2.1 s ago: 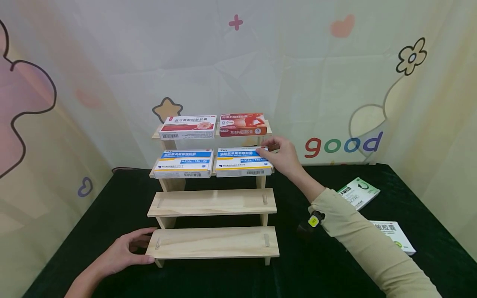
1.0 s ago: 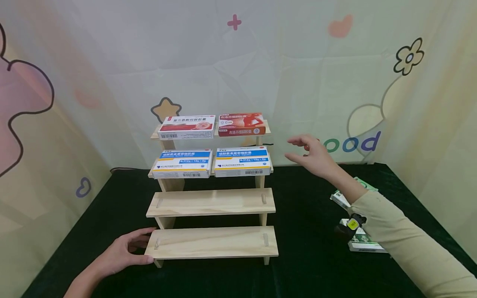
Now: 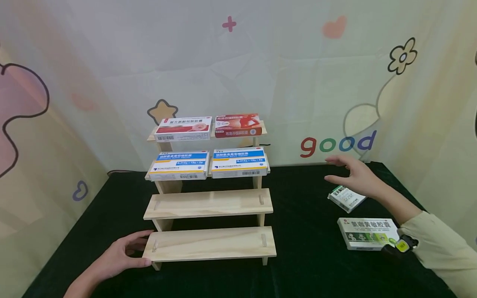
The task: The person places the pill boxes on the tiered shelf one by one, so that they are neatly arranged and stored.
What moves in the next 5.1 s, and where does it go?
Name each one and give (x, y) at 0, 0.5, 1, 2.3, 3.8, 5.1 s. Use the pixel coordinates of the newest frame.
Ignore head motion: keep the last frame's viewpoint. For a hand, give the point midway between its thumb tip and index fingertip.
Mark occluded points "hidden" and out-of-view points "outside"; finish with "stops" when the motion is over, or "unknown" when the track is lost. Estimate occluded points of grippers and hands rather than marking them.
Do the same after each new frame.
large white pill box with green picture strip: (372, 233) (372, 233) (372, 233) (374, 235) (366, 226) (334, 201)
right hand: (322, 168) (342, 185) (355, 202) (370, 226) (363, 219) (335, 196)

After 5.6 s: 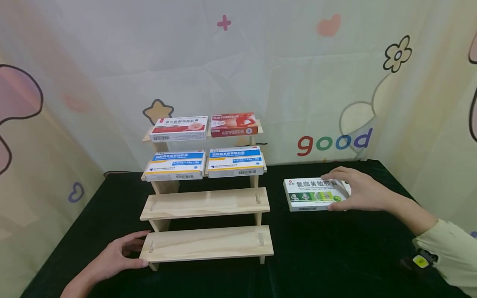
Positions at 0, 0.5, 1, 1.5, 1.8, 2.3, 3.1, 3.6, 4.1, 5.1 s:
large white pill box with green picture strip: (317, 194) (303, 193) (285, 194) (269, 197) (261, 198) (243, 205) (210, 209) (192, 210) (177, 210) (172, 206)
right hand: (320, 189) (308, 188) (290, 189) (275, 193) (268, 195) (252, 201) (223, 204) (207, 205) (194, 205) (188, 201)

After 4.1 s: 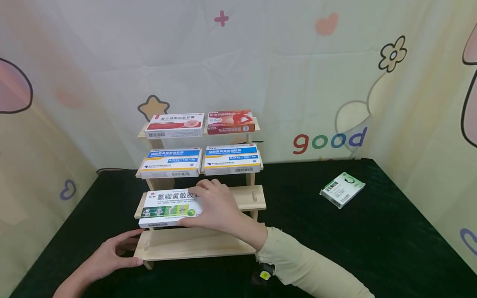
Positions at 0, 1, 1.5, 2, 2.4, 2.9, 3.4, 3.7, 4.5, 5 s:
right hand: (190, 203) (184, 199) (183, 200) (182, 199) (184, 198) (192, 199) (208, 201) (221, 200) (261, 195) (288, 194)

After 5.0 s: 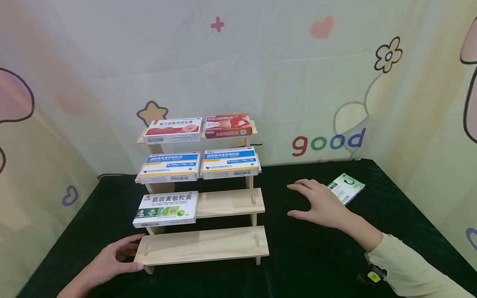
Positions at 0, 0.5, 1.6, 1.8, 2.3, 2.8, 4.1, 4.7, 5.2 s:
right hand: (287, 196) (304, 196) (334, 187) (334, 187) (329, 187) (326, 188) (326, 188) (326, 185) (326, 181)

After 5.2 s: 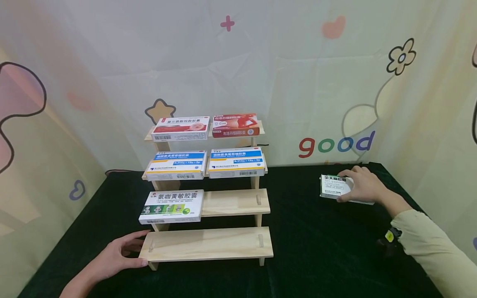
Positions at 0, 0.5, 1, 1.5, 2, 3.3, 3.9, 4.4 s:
small white and green capsule box: (346, 189) (344, 185) (339, 182) (329, 180) (319, 181) (299, 188) (290, 192) (282, 195)
right hand: (333, 184) (330, 182) (326, 177) (316, 177) (307, 178) (289, 186) (281, 189) (273, 192)

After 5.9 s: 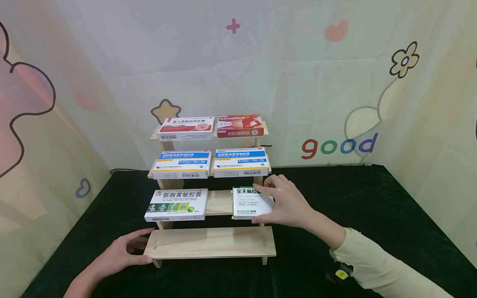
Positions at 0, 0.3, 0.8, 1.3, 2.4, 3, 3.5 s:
small white and green capsule box: (261, 202) (255, 204) (247, 204) (240, 204) (237, 203) stops
right hand: (254, 199) (249, 200) (241, 201) (236, 201) stops

